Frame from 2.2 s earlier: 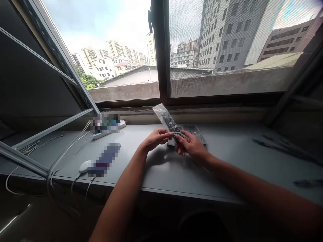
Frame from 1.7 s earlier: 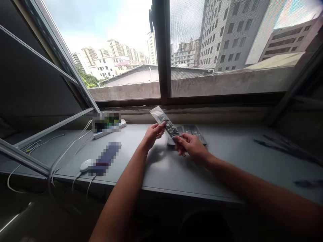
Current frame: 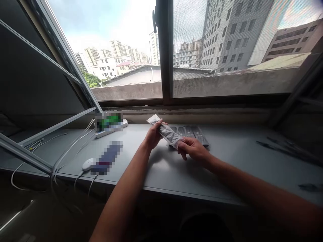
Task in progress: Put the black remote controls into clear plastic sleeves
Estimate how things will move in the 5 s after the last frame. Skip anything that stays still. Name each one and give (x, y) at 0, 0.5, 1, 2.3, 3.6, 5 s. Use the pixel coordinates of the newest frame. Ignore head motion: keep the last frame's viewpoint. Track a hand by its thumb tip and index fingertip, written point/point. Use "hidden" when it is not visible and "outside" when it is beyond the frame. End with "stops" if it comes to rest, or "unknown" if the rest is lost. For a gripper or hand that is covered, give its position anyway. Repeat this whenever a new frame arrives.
clear plastic sleeve: (166, 132) (167, 132) (168, 134) (171, 134) (170, 137) (171, 139)
left hand: (163, 119)/(166, 125) (167, 121)/(170, 127) (162, 119)/(166, 124) (167, 121)/(172, 128) (170, 124)/(174, 127) (173, 129)/(175, 135)
right hand: (176, 142)/(180, 151) (176, 144)/(175, 149) (173, 144)/(176, 150) (176, 142)/(181, 155) (174, 143)/(170, 156) (171, 158)/(168, 163)

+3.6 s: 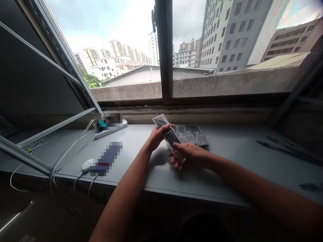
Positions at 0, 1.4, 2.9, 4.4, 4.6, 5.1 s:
black remote control: (169, 136) (170, 140) (176, 138) (171, 129) (169, 129) (157, 124)
clear plastic sleeve: (170, 137) (170, 139) (176, 136) (171, 127) (169, 127) (156, 123)
left hand: (170, 124)/(174, 127) (173, 129)/(175, 136) (175, 136)/(185, 142) (172, 129)/(177, 127) (172, 129)/(176, 128) (159, 124)/(159, 121)
right hand: (174, 143)/(170, 157) (171, 158)/(168, 163) (176, 150)/(172, 153) (176, 142)/(175, 135) (176, 142)/(175, 134) (176, 145)/(173, 137)

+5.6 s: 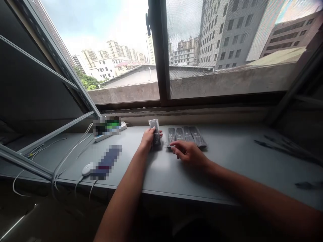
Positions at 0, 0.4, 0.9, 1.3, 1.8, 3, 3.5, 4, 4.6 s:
black remote control: (155, 135) (161, 138) (162, 139) (163, 140) stops
clear plastic sleeve: (155, 134) (161, 138) (162, 139) (163, 140) stops
left hand: (156, 127)/(157, 128) (164, 134)/(163, 127) (169, 136)/(170, 132) (166, 135)/(171, 133) (170, 137)/(173, 134) (174, 140)/(174, 134) stops
right hand: (173, 149)/(170, 147) (173, 150)/(170, 149) (174, 150)/(171, 151) (173, 152)/(170, 153) (177, 144)/(176, 135) stops

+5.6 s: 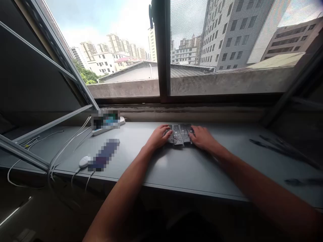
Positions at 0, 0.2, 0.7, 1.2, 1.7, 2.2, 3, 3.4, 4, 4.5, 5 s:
black remote control: (195, 134) (194, 132) (190, 126) (174, 137) (170, 135) (160, 128) (172, 141) (172, 142) (174, 143) stops
clear plastic sleeve: (195, 134) (194, 132) (189, 124) (174, 137) (170, 136) (161, 132) (174, 145) (173, 145) (173, 142) (172, 140) (171, 138)
left hand: (172, 131)/(172, 129) (172, 131)/(173, 129) (170, 127)/(172, 131) (168, 122)/(163, 130) (162, 118)/(161, 125) (151, 116)/(150, 123) (166, 120)/(163, 129) unknown
right hand: (191, 132)/(192, 126) (190, 134)/(194, 124) (186, 125)/(189, 129) (173, 138)/(172, 142) (173, 139)/(167, 148) (170, 147)/(168, 155) (170, 147)/(169, 152) (169, 147)/(170, 152) (170, 145)/(172, 151) stops

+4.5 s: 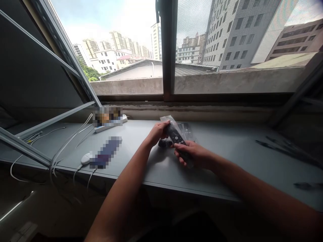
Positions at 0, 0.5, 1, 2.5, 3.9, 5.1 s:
black remote control: (178, 143) (179, 143) (181, 145) (191, 148) (184, 167) (183, 158)
clear plastic sleeve: (177, 139) (175, 137) (175, 134) (169, 135) (163, 140) (150, 131)
left hand: (170, 119)/(169, 131) (171, 120)/(168, 131) (173, 121)/(167, 133) (165, 120)/(170, 121) (158, 119)/(162, 120) (149, 122)/(148, 120)
right hand: (174, 144)/(174, 149) (175, 143)/(175, 148) (174, 143)/(175, 147) (182, 141)/(172, 137) (176, 173)/(164, 168) (174, 155)/(168, 159)

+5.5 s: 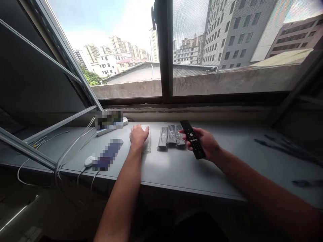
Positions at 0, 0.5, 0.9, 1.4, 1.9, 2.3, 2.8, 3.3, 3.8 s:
black remote control: (193, 140) (194, 138) (193, 136) (192, 134) (191, 133) (190, 133) (188, 134) (189, 131) (190, 134)
clear plastic sleeve: (146, 140) (142, 139) (127, 146) (132, 142) stops
left hand: (148, 128)/(142, 126) (144, 134)/(143, 133) (144, 133)/(143, 132) (151, 129)/(147, 130) (155, 125)/(153, 122) (155, 125)/(155, 123) stops
right hand: (191, 128)/(180, 131) (194, 130)/(186, 127) (193, 129)/(185, 126) (191, 129)/(183, 128) (192, 128)/(183, 127) (191, 128)/(185, 128) (189, 128)/(184, 129) stops

